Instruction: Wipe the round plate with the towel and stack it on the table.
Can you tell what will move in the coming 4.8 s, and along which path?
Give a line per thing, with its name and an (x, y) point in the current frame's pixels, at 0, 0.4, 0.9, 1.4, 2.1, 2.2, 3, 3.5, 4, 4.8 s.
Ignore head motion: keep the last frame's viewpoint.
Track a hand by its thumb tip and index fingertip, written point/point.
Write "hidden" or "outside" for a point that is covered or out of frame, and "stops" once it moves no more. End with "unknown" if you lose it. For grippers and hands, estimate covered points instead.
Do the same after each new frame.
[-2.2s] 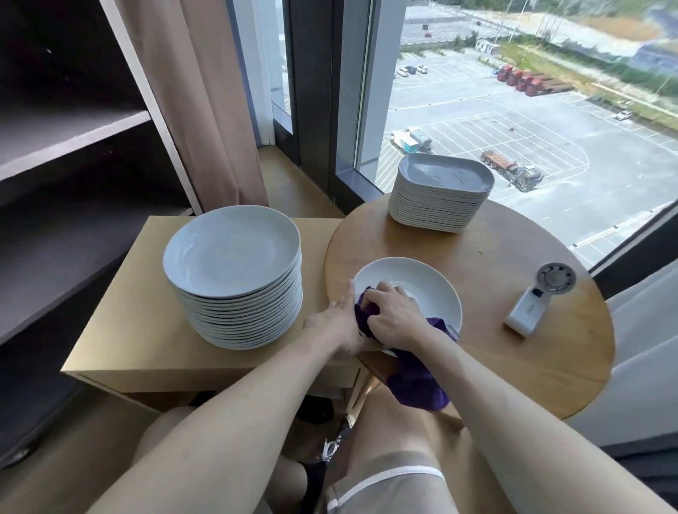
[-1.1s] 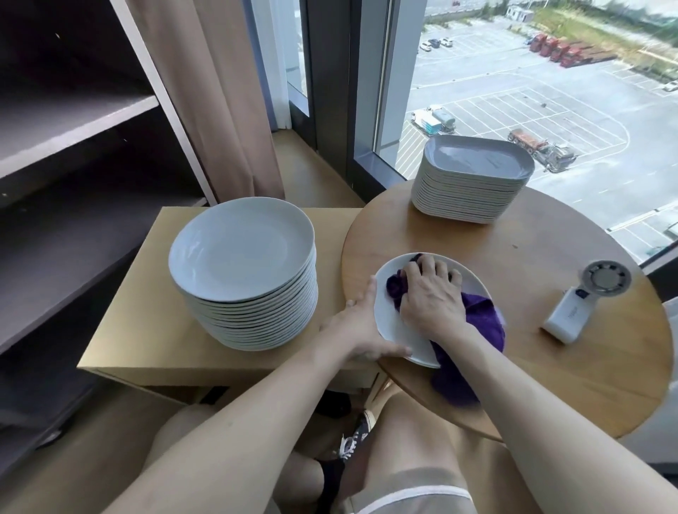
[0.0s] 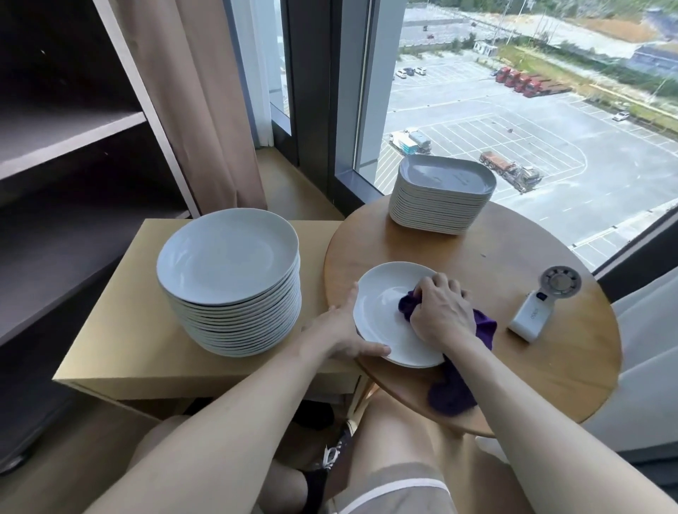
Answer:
purple towel: (456, 344) (440, 324) (421, 333) (419, 336) (450, 332) (449, 331) (439, 326) (431, 324) (405, 335) (396, 340)
round white plate: (409, 314) (408, 313) (409, 312) (408, 313) (406, 312) (405, 312) (404, 309) (379, 259) (267, 212) (235, 251)
left hand: (390, 352)/(354, 280) (391, 353)/(352, 280) (396, 350)/(353, 279) (393, 349)/(351, 279) (388, 346)/(369, 291) (385, 350)/(379, 321) (345, 336)/(358, 345) (349, 260)/(333, 281) (229, 253)/(235, 261) (245, 298)/(248, 296)
right hand: (423, 302)/(418, 295) (381, 297)/(391, 286) (391, 331)/(390, 295) (398, 335)/(406, 297) (449, 319)/(468, 284) (445, 316)/(465, 282) (434, 311)/(457, 279) (424, 308)/(446, 274) (400, 321)/(412, 283) (394, 328)/(398, 289)

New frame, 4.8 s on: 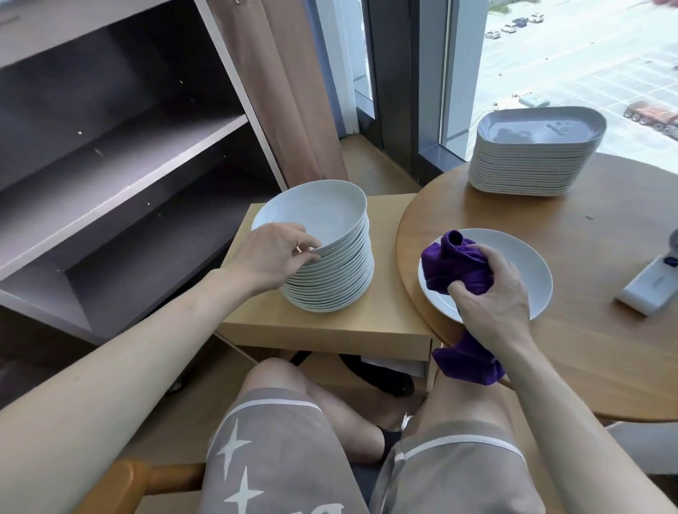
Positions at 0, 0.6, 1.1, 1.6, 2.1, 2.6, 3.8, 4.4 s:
purple towel: (461, 297) (484, 297) (519, 304) (510, 319) (512, 296) (489, 316) (493, 299) (515, 322)
round white plate: (486, 276) (486, 276) (486, 276) (477, 271) (470, 265) (470, 267) (473, 267) (475, 271)
left hand: (318, 254)/(321, 253) (336, 267)/(328, 234) (442, 309)/(417, 254) (462, 321)/(424, 247) stops
right hand: (458, 285)/(464, 247) (484, 278)/(494, 244) (525, 279)/(544, 251) (507, 298)/(510, 276) (461, 257)/(471, 244) (448, 285)/(437, 278) (448, 270)/(437, 257) (476, 298)/(465, 280)

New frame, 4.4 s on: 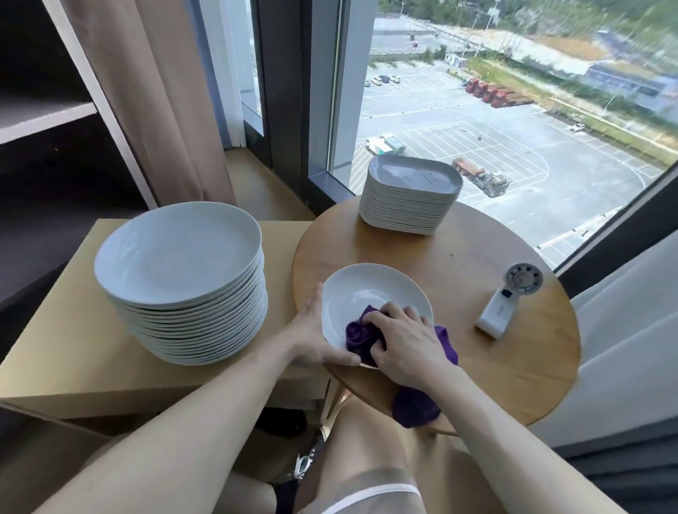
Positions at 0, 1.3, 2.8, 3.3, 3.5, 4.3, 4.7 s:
purple towel: (408, 358) (393, 338) (398, 342) (421, 356) (425, 342) (397, 333) (395, 351)
right hand: (374, 337)/(362, 317) (346, 322)/(329, 301) (341, 325)/(333, 318) (405, 327)/(395, 316) (401, 308)/(394, 294) (344, 315)/(343, 296) (363, 330)/(357, 309)

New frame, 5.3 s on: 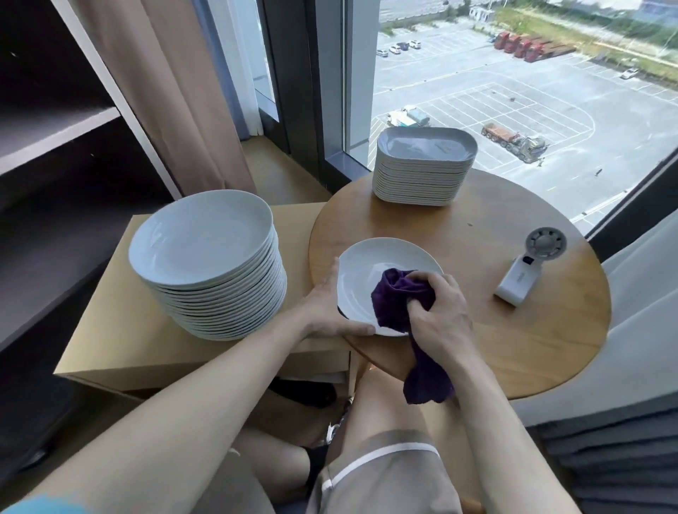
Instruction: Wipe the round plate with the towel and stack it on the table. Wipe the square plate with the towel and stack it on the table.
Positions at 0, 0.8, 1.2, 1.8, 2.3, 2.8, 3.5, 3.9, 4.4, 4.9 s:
purple towel: (411, 320) (404, 320) (395, 319) (370, 323) (364, 330) (361, 332) (419, 311) (438, 291) (461, 243) (457, 241)
round white plate: (390, 286) (380, 270) (353, 256) (253, 217) (209, 230) (207, 229) (202, 234) stops
left hand: (376, 332)/(337, 256) (341, 284)/(335, 274) (304, 272)/(302, 253) (203, 270)/(193, 255) (173, 273)/(140, 259) (164, 261)/(114, 253) (344, 258)/(350, 251) (364, 256)/(363, 236) (367, 214)/(358, 190) (393, 193)/(382, 166)
right hand: (413, 300)/(405, 277) (405, 298)/(398, 276) (396, 293)/(391, 270) (376, 291)/(378, 267) (367, 296)/(368, 274) (367, 295)/(366, 273) (444, 271)/(448, 256) (442, 242)/(456, 227) (475, 201)/(488, 194) (471, 180)/(460, 186)

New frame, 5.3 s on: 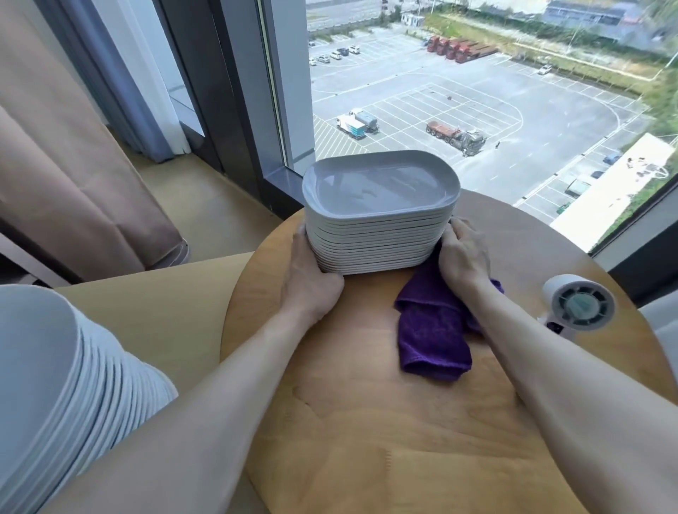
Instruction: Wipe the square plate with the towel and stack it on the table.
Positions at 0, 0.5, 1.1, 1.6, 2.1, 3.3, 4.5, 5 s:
purple towel: (436, 313) (434, 406) (432, 489) outside outside outside outside outside
round white plate: (11, 387) (11, 387) (11, 387) (11, 387) (11, 387) outside outside outside
stack of round white plates: (66, 397) (66, 397) (66, 397) (66, 397) (62, 412) (17, 426) outside outside
stack of oblong white plates: (379, 220) (367, 321) (362, 505) outside stops
oblong white plate: (381, 184) (369, 269) (367, 351) stops
left hand: (343, 271)/(315, 222) (317, 364)/(291, 300) (297, 469)/(268, 366) outside/(219, 442) outside/(184, 439) (170, 496)/(180, 418) (29, 457)/(78, 388) (181, 388)/(186, 325)
right hand: (446, 225)/(432, 234) (453, 301)/(431, 303) (459, 392)/(454, 358) (430, 467)/(463, 420) outside/(363, 481) outside/(306, 510) outside/(280, 474) outside/(288, 507)

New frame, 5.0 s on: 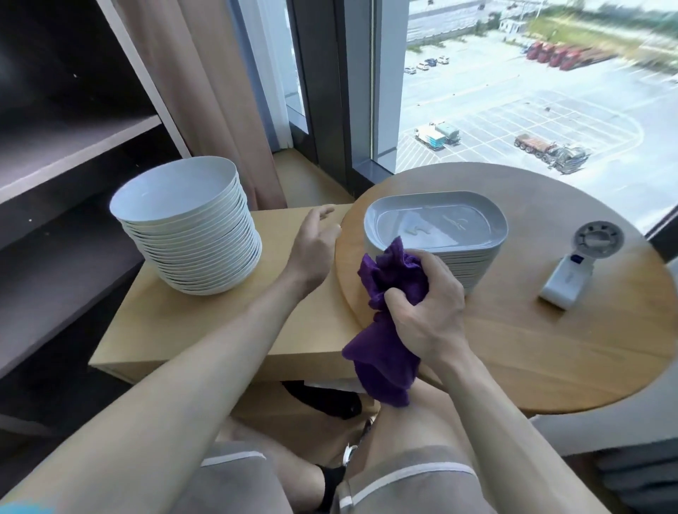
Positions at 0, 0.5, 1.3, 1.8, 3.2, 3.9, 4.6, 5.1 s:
purple towel: (388, 320) (459, 289) (465, 291) (476, 285) (455, 279) (423, 281) (451, 286) (491, 273)
oblong white plate: (435, 223) (435, 223) (426, 244) (426, 244) (418, 242) (423, 237) stops
left hand: (339, 225)/(336, 206) (392, 208)/(393, 190) (383, 268)/(382, 236) (378, 265)/(383, 231) (369, 248)/(381, 218) (403, 270)/(370, 210) (406, 281)/(380, 215) (406, 280)/(380, 214)
right hand: (396, 289)/(392, 260) (502, 259)/(511, 228) (508, 256)/(513, 236) (514, 241)/(520, 215) (425, 233)/(430, 219) (410, 251)/(378, 225) (447, 253)/(411, 254) (439, 227)/(445, 222)

